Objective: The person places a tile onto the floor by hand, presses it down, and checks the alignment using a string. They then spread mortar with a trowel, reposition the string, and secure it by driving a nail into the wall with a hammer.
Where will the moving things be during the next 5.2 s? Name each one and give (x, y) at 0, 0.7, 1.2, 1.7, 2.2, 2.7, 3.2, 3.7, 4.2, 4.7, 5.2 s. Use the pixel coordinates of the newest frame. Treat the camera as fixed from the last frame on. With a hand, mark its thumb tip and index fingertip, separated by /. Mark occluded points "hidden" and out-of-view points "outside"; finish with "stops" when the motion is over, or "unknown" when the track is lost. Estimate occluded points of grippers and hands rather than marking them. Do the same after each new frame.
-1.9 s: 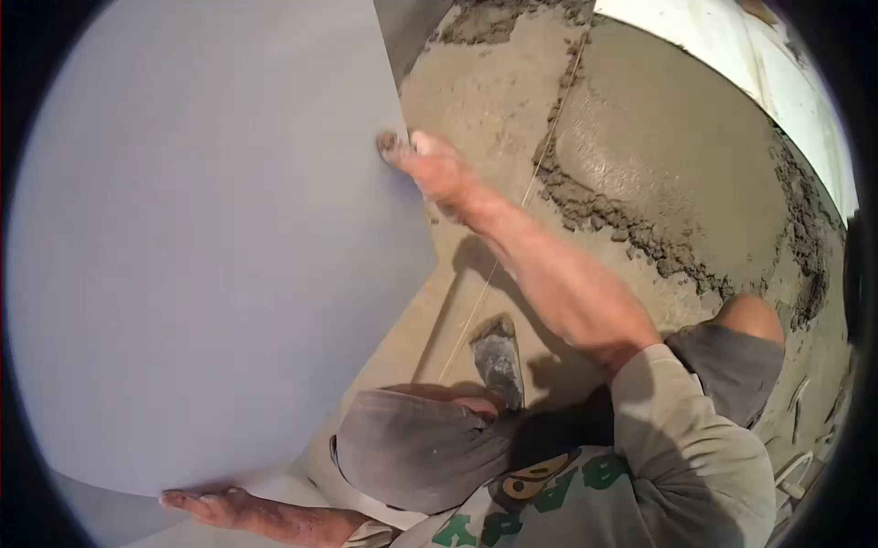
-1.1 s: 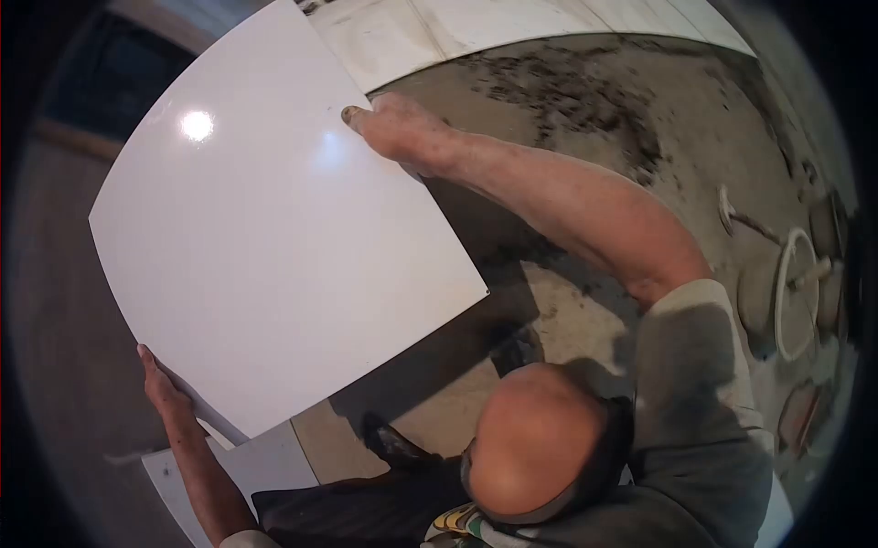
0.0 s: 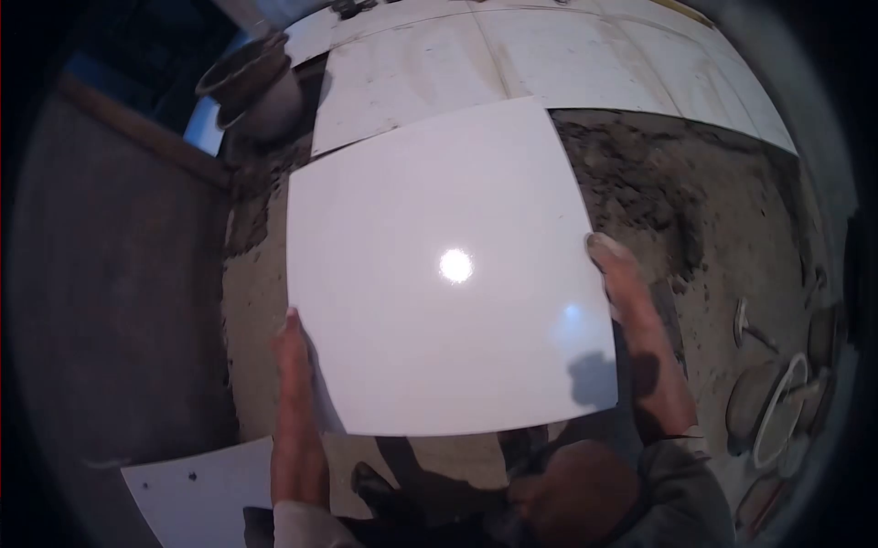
large glossy white tile: (446, 267) (418, 239) (413, 236) (415, 236) (418, 235) (383, 239) (416, 240) (418, 239) (401, 240) (386, 246) (374, 260)
left hand: (293, 311)/(303, 322) (296, 266)/(302, 278) (300, 266)/(304, 275) (301, 266)/(305, 275) (303, 268)/(306, 277) (271, 167)/(277, 166) (291, 321)/(288, 320) (309, 309)/(307, 322) (310, 308)/(307, 321) (308, 312)/(305, 321) (306, 354)/(308, 363)
right hand: (601, 257)/(587, 267) (559, 246)/(558, 260) (547, 239)/(548, 255) (547, 241)/(548, 248) (539, 245)/(543, 245) (544, 194)/(556, 183) (435, 281)/(437, 243) (468, 269)/(474, 235) (472, 269)/(475, 235) (473, 268)/(473, 236) (453, 263)/(459, 235)

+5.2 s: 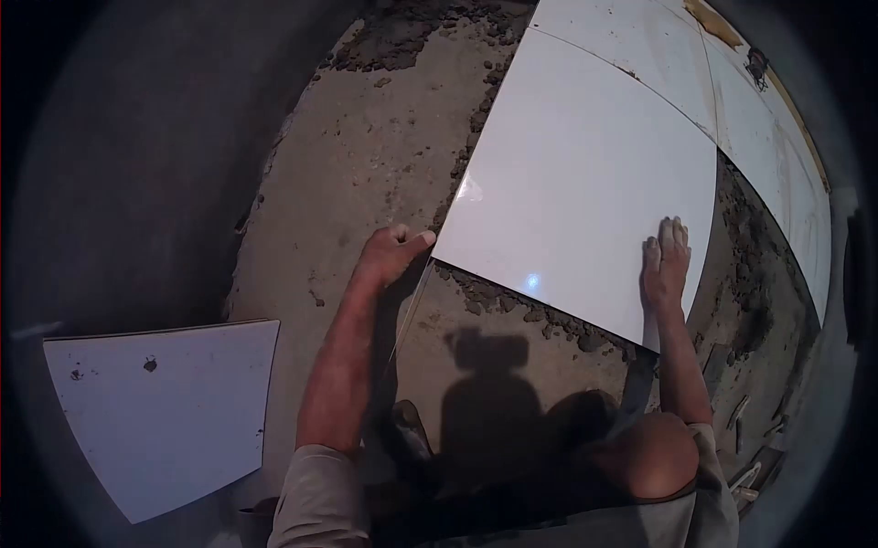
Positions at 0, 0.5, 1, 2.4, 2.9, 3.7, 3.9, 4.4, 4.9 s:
left hand: (430, 241)/(414, 251) (437, 246)/(429, 259) (449, 241)/(438, 255) (448, 240)/(435, 252) (427, 257)/(423, 268) (441, 247)/(429, 260) (442, 250)/(432, 261) (594, 226)/(595, 190) (608, 201)/(592, 158)
right hand: (654, 241)/(668, 220) (601, 223)/(615, 190) (601, 223)/(616, 191) (608, 195)/(627, 169) (614, 205)/(634, 182) (582, 166)/(601, 138) (618, 167)/(621, 161) (643, 185)/(631, 216) (650, 168)/(644, 188)

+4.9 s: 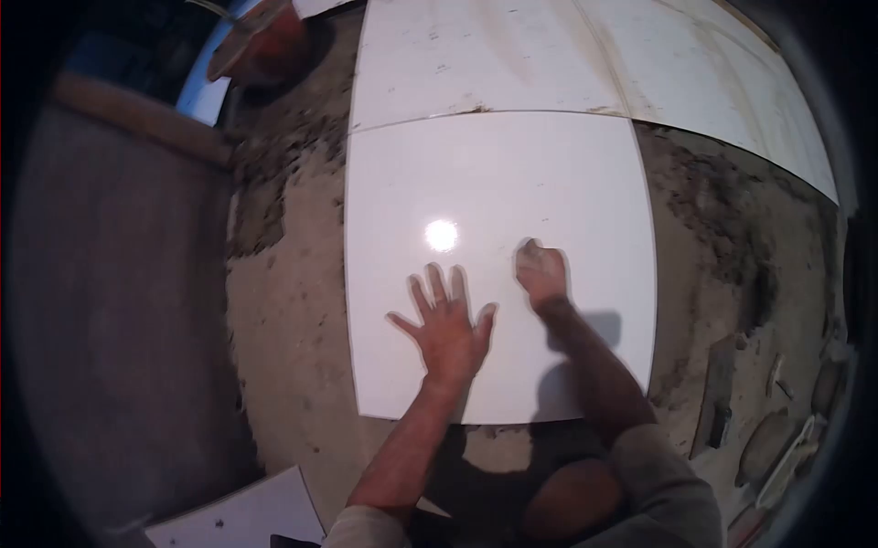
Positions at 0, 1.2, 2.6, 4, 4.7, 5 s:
thin string tied to a nail: hidden hidden hidden (689, 478) (711, 449) (693, 448)
left hand: (488, 309)/(451, 273) (484, 301)/(443, 272) (560, 441)/(551, 416) (417, 389)/(407, 365) (654, 449)/(651, 421) (651, 492)/(652, 494)
right hand: (522, 246)/(523, 274) (589, 294)/(570, 316) (567, 467)/(567, 460) (673, 489)/(675, 493) (728, 441)/(721, 440) (744, 403)/(736, 405)

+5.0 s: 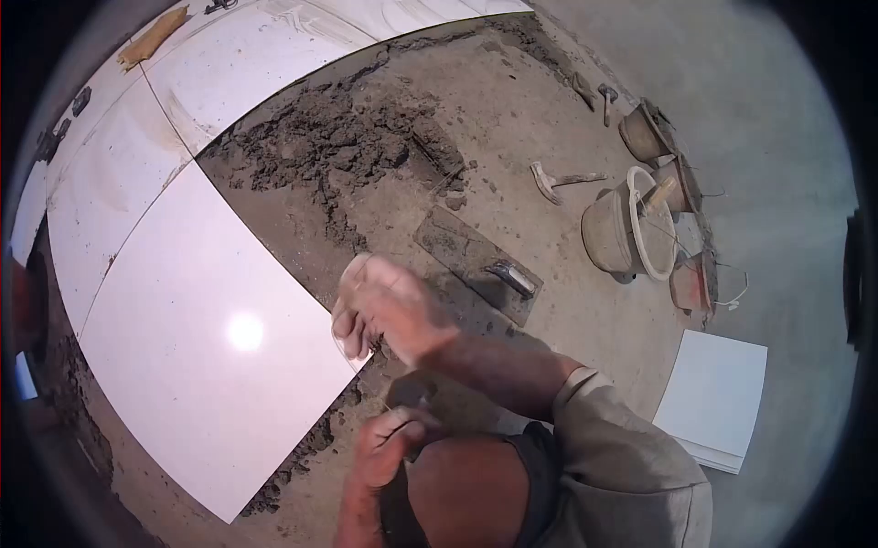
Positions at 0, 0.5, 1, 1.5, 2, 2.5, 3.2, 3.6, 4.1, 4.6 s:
thin string tied to a nail: (377, 370) (333, 350) (378, 361) (378, 350) (424, 330) (259, 376) (317, 425) (294, 440) (255, 411) (377, 426)
claw hammer: (562, 179) (562, 179) (562, 179) (562, 179) (562, 179) (538, 181) (523, 249) (489, 341) hidden hidden
left hand: (419, 427)/(429, 426) (276, 445)/(293, 454) (284, 341)/(302, 340) (404, 392)/(406, 377) (388, 437)/(368, 410) (147, 436)/(154, 445) (208, 544)/outside outside unknown
right hand: (352, 290)/(348, 300) (413, 314)/(410, 310) (497, 369)/(493, 372) (385, 281)/(362, 323) (530, 216)/(541, 215) (537, 188)/(536, 178) (517, 223)/(515, 204) (493, 348)/(494, 333) (458, 233)/(445, 229) (590, 238)/(590, 212)

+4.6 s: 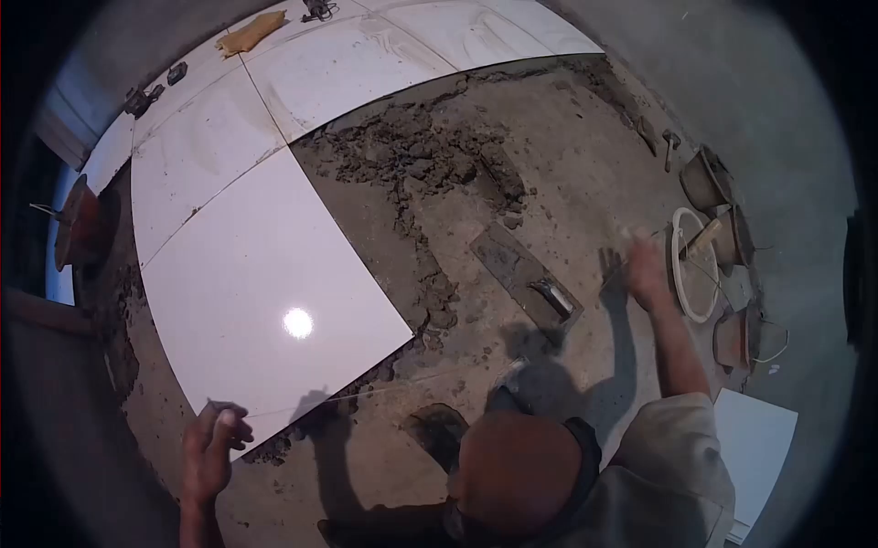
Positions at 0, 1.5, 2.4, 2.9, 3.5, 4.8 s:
thin string tied to a nail: (398, 381) (321, 433) (262, 457) (265, 476) (258, 458) (300, 437)
rectangular steel trowel: (527, 281) (565, 365) hidden hidden hidden (540, 353)
left hand: (220, 408)/(237, 415) (224, 497)/(220, 486) (211, 480)/(209, 475) (221, 491)/(219, 483) (200, 479)/(196, 471) (200, 474)/(204, 468)
right hand: (628, 266)/(630, 242) (566, 449)/(562, 433) (247, 535)/(219, 534) outside (356, 537)/(339, 538) (443, 400)/(429, 379)

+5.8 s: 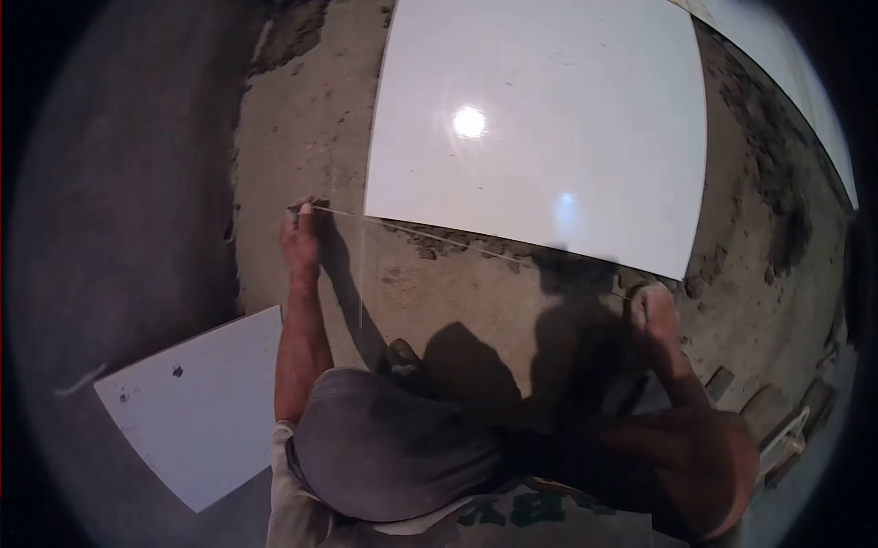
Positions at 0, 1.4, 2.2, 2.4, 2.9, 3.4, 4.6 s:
thin string tied to a nail: (473, 249) (508, 243) (501, 245) (504, 246) (538, 250) (554, 252) (513, 245)
right hand: (635, 300)/(644, 297) (707, 295)/(713, 301) (702, 303)/(709, 308) (703, 301)/(711, 307) (704, 301)/(709, 303) stops

